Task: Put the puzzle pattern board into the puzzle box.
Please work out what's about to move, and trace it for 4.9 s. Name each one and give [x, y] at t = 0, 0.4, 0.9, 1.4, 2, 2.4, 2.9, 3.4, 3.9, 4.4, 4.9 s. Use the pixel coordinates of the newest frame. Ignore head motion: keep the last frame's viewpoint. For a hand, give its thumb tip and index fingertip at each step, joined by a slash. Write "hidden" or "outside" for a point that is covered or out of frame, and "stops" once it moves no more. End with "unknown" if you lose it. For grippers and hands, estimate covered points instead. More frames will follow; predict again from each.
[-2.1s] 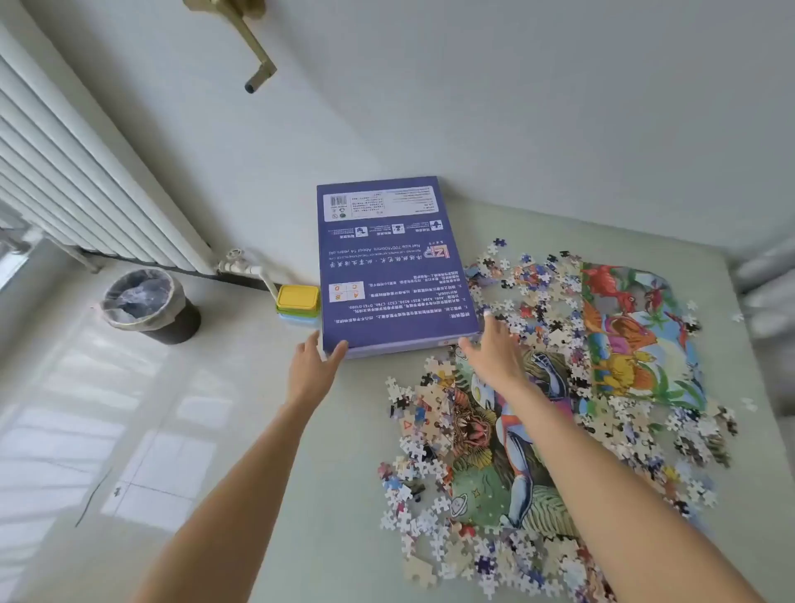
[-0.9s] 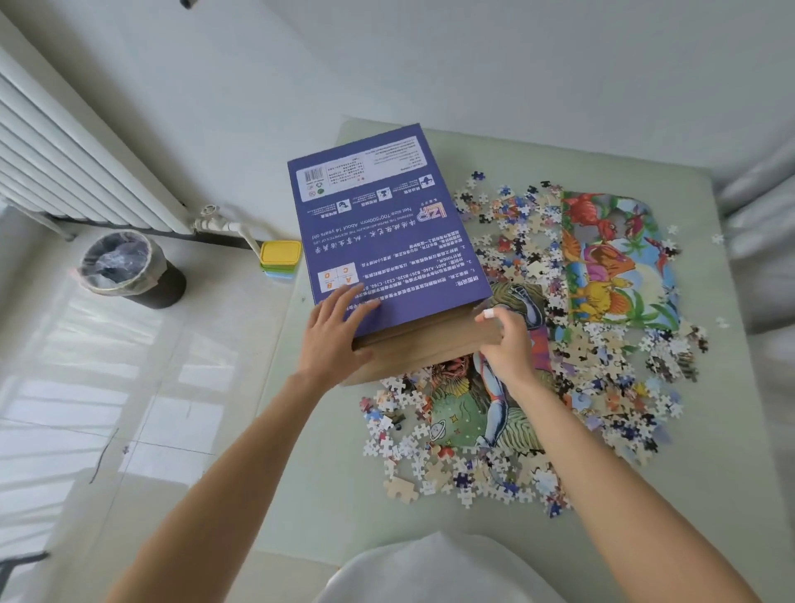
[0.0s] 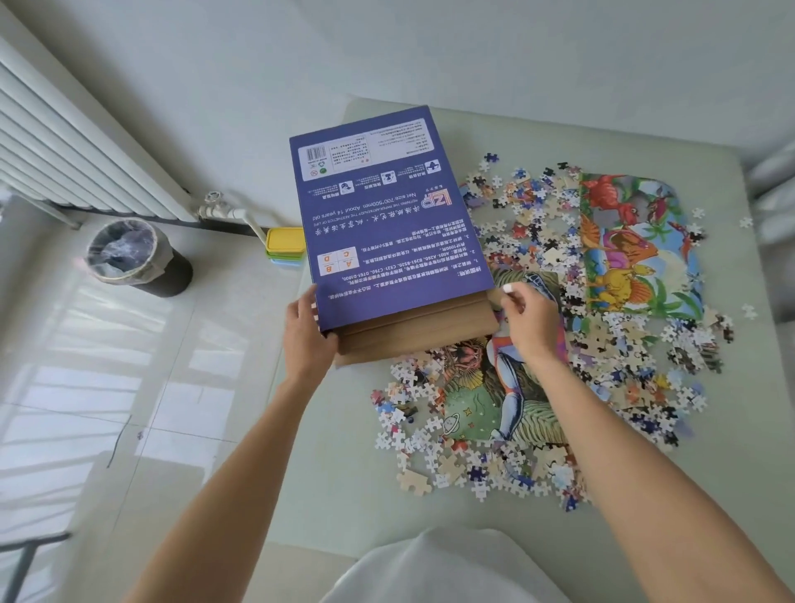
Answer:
green superhero pattern board: [503, 361] [503, 361] [537, 346] [671, 244] [646, 251] [684, 256] [522, 390] [456, 419] [445, 418] [411, 348] [425, 344]
colorful dinosaur pattern board: [640, 246] [640, 246] [640, 246] hidden hidden hidden hidden [471, 518] [470, 519] [425, 410] [426, 405]
left hand: [328, 334]/[315, 287] [395, 338]/[392, 306] [489, 384]/[469, 346] [617, 262]/[580, 242] [598, 264]/[569, 240] [613, 264]/[591, 237] [449, 400]/[435, 359] [355, 345]/[312, 319] [336, 331]/[315, 302] [327, 345]/[327, 313] [330, 343]/[329, 310]
right hand: [506, 297]/[504, 292] [537, 348]/[573, 327] [583, 345]/[584, 341] [713, 254]/[718, 249] [683, 254]/[695, 245] [730, 271]/[763, 254] [579, 385]/[585, 343] [511, 415]/[517, 372] [503, 411]/[506, 367] [493, 328]/[514, 312] [473, 372]/[504, 351]

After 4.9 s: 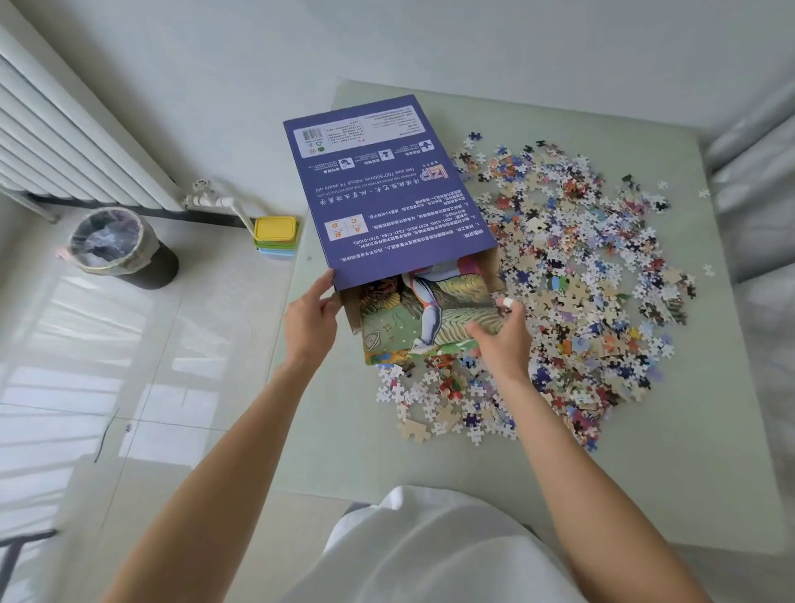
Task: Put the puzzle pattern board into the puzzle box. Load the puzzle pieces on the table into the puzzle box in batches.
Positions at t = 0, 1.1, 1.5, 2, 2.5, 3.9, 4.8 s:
blue puzzle box: [388, 199] [386, 196] [363, 203] [363, 206] [347, 206] [266, 303] [273, 300]
colorful dinosaur pattern board: [425, 354] [432, 270] hidden hidden hidden hidden hidden
left hand: [333, 299]/[331, 268] [316, 290]/[316, 262] [289, 299]/[286, 280] [373, 299]/[369, 257] [370, 282]/[387, 242] [340, 363]/[322, 323] [363, 404]/[340, 334]
right hand: [468, 322]/[495, 303] [378, 303]/[380, 284] [460, 263]/[479, 242] [445, 267]/[451, 257] [425, 261]/[435, 244] [379, 331]/[374, 303] [440, 354]/[439, 324]

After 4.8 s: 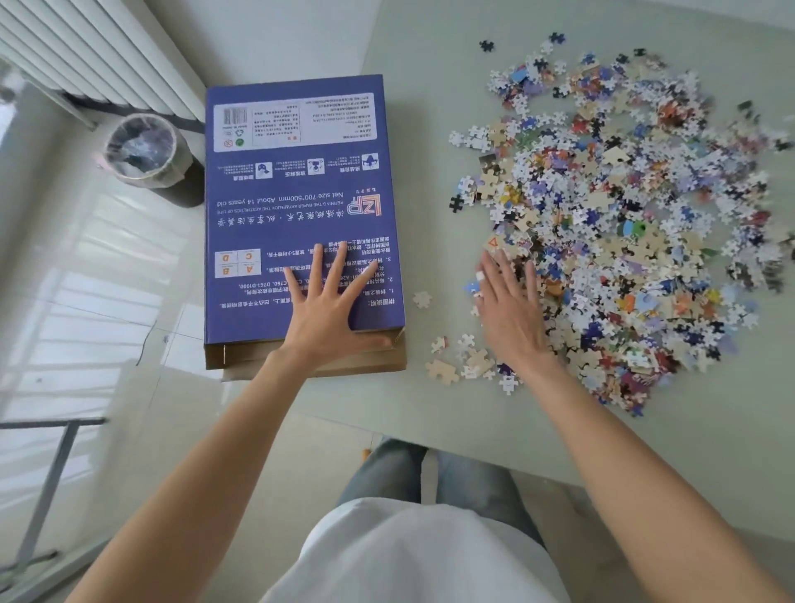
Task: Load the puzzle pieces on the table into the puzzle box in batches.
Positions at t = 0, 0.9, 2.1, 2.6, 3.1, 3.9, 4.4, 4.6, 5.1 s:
blue puzzle box: [302, 214] [352, 206] [356, 201] [358, 193] [403, 147] stops
handful of puzzle pieces: hidden hidden hidden hidden hidden [561, 290] [569, 280] [577, 282] [432, 294]
left hand: [391, 336]/[373, 260] [408, 318]/[428, 272] [456, 188]/[434, 146] [468, 236]/[443, 183] [526, 192]/[516, 152] [552, 316]/[546, 276] [553, 272]/[544, 260] [537, 275]/[530, 286] [403, 290]/[405, 297]
right hand: [480, 295]/[483, 261] [514, 268]/[513, 247] [518, 153]/[522, 139] [528, 216]/[525, 197] [559, 295]/[590, 259] [565, 301]/[595, 269] [588, 280]/[609, 266] [609, 272]/[615, 274] [447, 290]/[453, 287]

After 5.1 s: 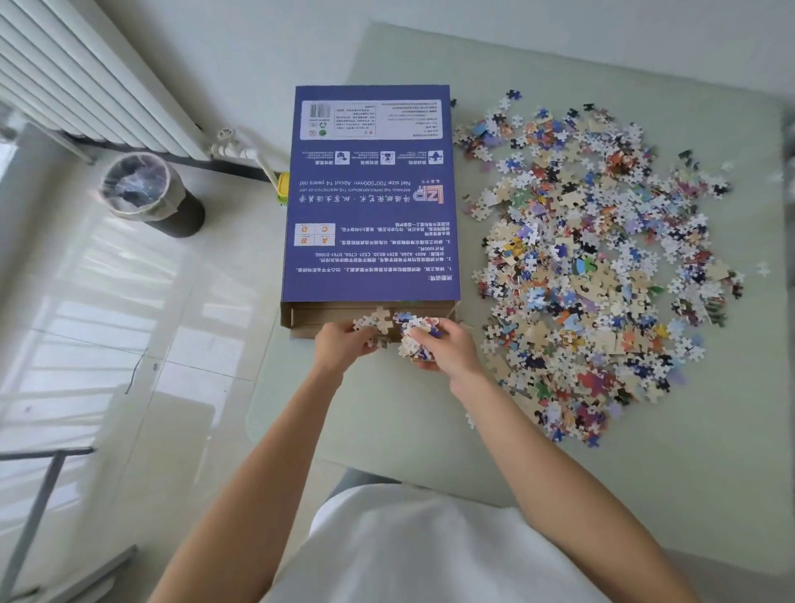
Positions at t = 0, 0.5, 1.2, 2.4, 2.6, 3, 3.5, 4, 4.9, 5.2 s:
handful of puzzle pieces: [400, 332] [388, 310] [373, 309] [373, 309] [373, 309] [373, 309] [373, 309] hidden hidden hidden
handful of puzzle pieces: hidden hidden hidden [541, 282] [546, 289] [540, 321] [419, 333] [392, 320] [382, 322] [373, 317]
left hand: [372, 329]/[374, 336] [356, 326]/[350, 310] [405, 336]/[412, 318] [532, 286]/[524, 266] [531, 290]/[523, 276] [516, 319]/[511, 304] [396, 333]/[390, 328] [362, 322]/[357, 321] [348, 349]/[361, 333] [341, 352]/[347, 344]
right hand: [411, 330]/[417, 328] [411, 316]/[419, 302] [475, 343]/[466, 327] [540, 294]/[555, 280] [551, 299]/[567, 286] [550, 331]/[569, 312] [428, 337]/[440, 321] [412, 316]/[426, 305] [412, 341]/[408, 331] [388, 351]/[383, 335]

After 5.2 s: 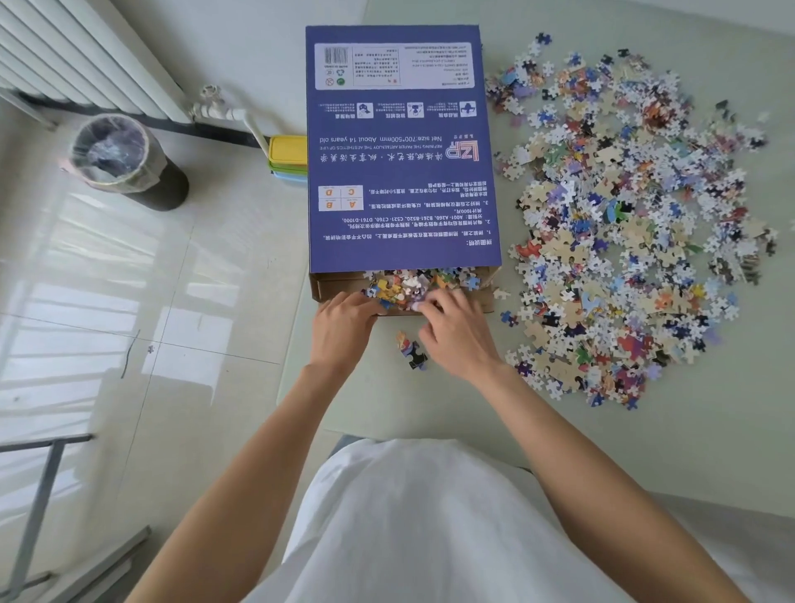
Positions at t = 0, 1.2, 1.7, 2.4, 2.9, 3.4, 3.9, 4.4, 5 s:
blue puzzle box: [400, 154] [395, 132] outside outside outside outside outside outside outside
handful of puzzle pieces: [407, 287] [397, 245] outside hidden hidden hidden hidden hidden hidden
left hand: [374, 325]/[381, 316] [344, 276]/[356, 270] outside outside unknown
right hand: [426, 322]/[418, 306] [459, 239]/[451, 197] outside outside outside outside outside outside [517, 180]/[517, 151]

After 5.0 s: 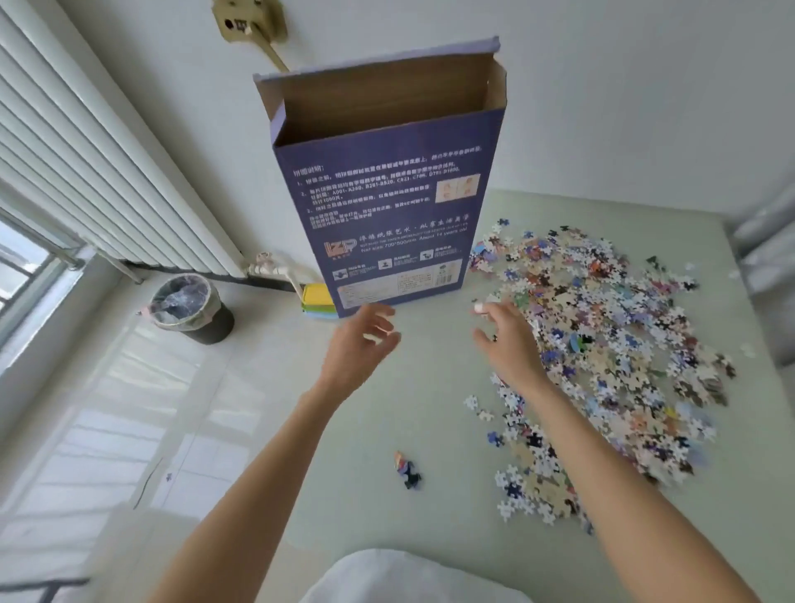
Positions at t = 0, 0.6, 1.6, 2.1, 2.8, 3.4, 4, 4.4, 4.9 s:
small handful of puzzle pieces: hidden hidden [515, 367] [507, 363] [505, 360] [488, 182] [399, 113] [389, 116] hidden
stacked handful of puzzle pieces: hidden hidden [542, 368] [534, 364] [555, 358] [580, 264] [467, 43] [429, 101] [434, 97]
left hand: [399, 334]/[392, 315] [447, 459]/[446, 439] [524, 381]/[516, 350] [516, 370]/[513, 358] [503, 359]/[500, 353] [486, 185]/[484, 169] [396, 113]/[391, 109] [395, 111]/[388, 102] [391, 118]/[383, 92]
right hand: [475, 329]/[473, 309] [527, 503]/[531, 448] [535, 384]/[547, 353] [527, 374]/[532, 350] [547, 364]/[556, 353] [565, 278]/[564, 261] [454, 54]/[457, 26] [455, 92]/[428, 85] [426, 112]/[423, 80]

